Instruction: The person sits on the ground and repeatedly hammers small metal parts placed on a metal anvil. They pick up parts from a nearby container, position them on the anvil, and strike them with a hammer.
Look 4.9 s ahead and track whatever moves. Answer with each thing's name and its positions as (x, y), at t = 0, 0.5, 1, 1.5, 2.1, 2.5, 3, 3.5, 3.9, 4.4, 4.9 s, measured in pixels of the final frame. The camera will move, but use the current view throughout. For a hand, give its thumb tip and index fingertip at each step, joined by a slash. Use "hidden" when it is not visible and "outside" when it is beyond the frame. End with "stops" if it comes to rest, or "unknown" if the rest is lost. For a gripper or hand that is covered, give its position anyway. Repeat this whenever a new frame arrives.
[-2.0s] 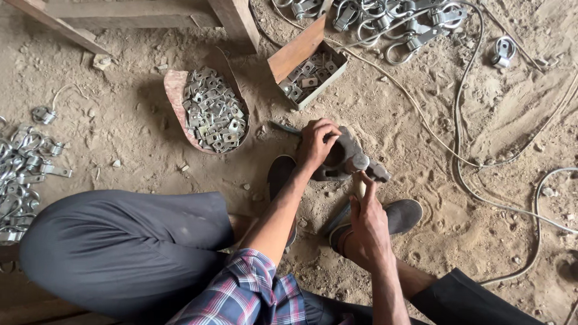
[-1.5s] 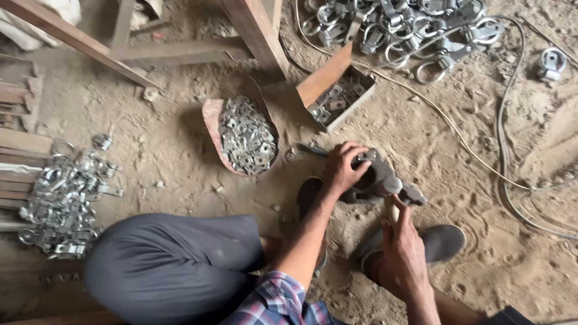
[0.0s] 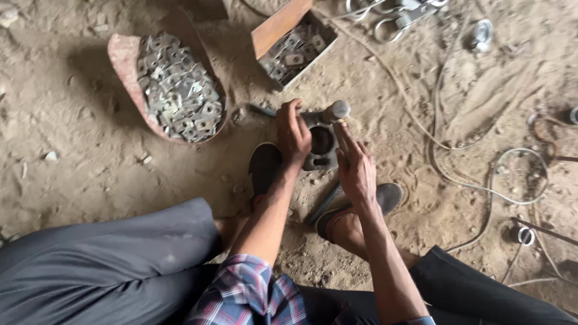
wooden-handled hammer: (336, 117) (355, 157) (363, 158) (361, 155) (363, 132) (327, 117) (345, 115) (325, 126) (350, 153) (352, 160) (358, 160)
small metal plate with hole: hidden (328, 119) (323, 120) (325, 117) (318, 119) (318, 119) (318, 119) (316, 115) (315, 112) (313, 109) (313, 117)
left hand: (298, 112)/(301, 100) (327, 118)/(315, 113) (327, 129)/(327, 107) (326, 128)/(326, 102) (298, 119)/(297, 94) (291, 118)/(288, 93) (292, 118)/(289, 95) (294, 120)/(293, 97) (320, 116)/(318, 100) (320, 107)/(320, 102) (317, 119)/(319, 108)
right hand: (340, 152)/(343, 122) (350, 190)/(359, 162) (358, 192)/(369, 163) (358, 189)/(368, 159) (357, 167)/(365, 142) (330, 150)/(332, 123) (338, 152)/(348, 126) (327, 160)/(331, 131) (345, 191)/(354, 160) (350, 196)/(358, 168) (357, 196)/(362, 166)

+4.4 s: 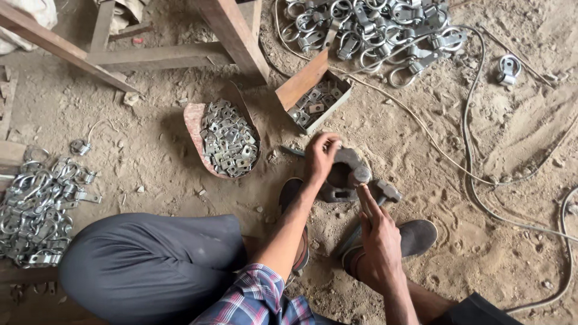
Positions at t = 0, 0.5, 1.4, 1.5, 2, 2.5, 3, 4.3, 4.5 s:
left hand: (339, 142)/(339, 138) (336, 151)/(337, 143) (335, 158)/(327, 150) (336, 161)/(329, 147) stops

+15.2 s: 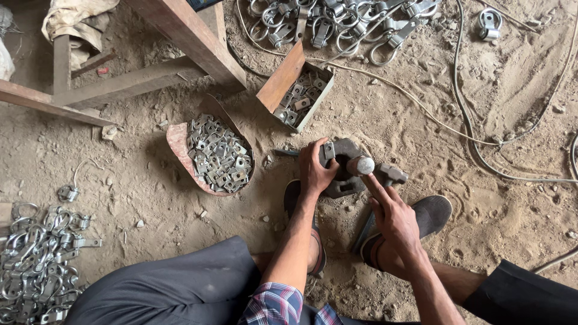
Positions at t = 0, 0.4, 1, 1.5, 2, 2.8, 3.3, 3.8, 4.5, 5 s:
left hand: (333, 159)/(325, 138) (340, 158)/(326, 138) (334, 157)/(325, 140) (333, 158)/(324, 142) (332, 158)/(324, 142) (333, 158)/(323, 141) (334, 158)/(324, 141) (333, 157)/(324, 142) (330, 154)/(324, 142) (322, 150)/(322, 143)

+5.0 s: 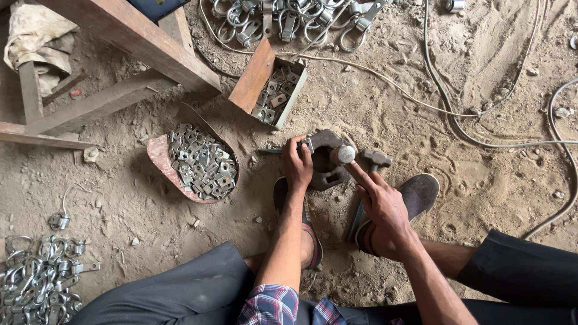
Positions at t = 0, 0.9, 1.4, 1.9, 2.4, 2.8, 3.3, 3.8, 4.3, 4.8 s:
wooden-handled hammer: (347, 160) (348, 160) (347, 160) (348, 160) (348, 154) (338, 157) (304, 152) (324, 154) (338, 151) (341, 151)
left hand: (304, 145)/(304, 137) (302, 145)/(302, 138) (303, 146)/(302, 137) (304, 146)/(303, 137) (302, 141)/(301, 132) (298, 149)/(297, 134) (292, 155)/(278, 136) (303, 149)/(298, 132) (311, 146)/(303, 131) (318, 143)/(307, 128)
right hand: (359, 187)/(355, 162) (358, 188)/(355, 162) (359, 188)/(356, 162) (360, 189)/(357, 163) (360, 184)/(353, 158) (351, 184)/(344, 159) (321, 177)/(313, 154) (334, 185)/(330, 158) (350, 183)/(343, 155) (358, 176)/(356, 148)

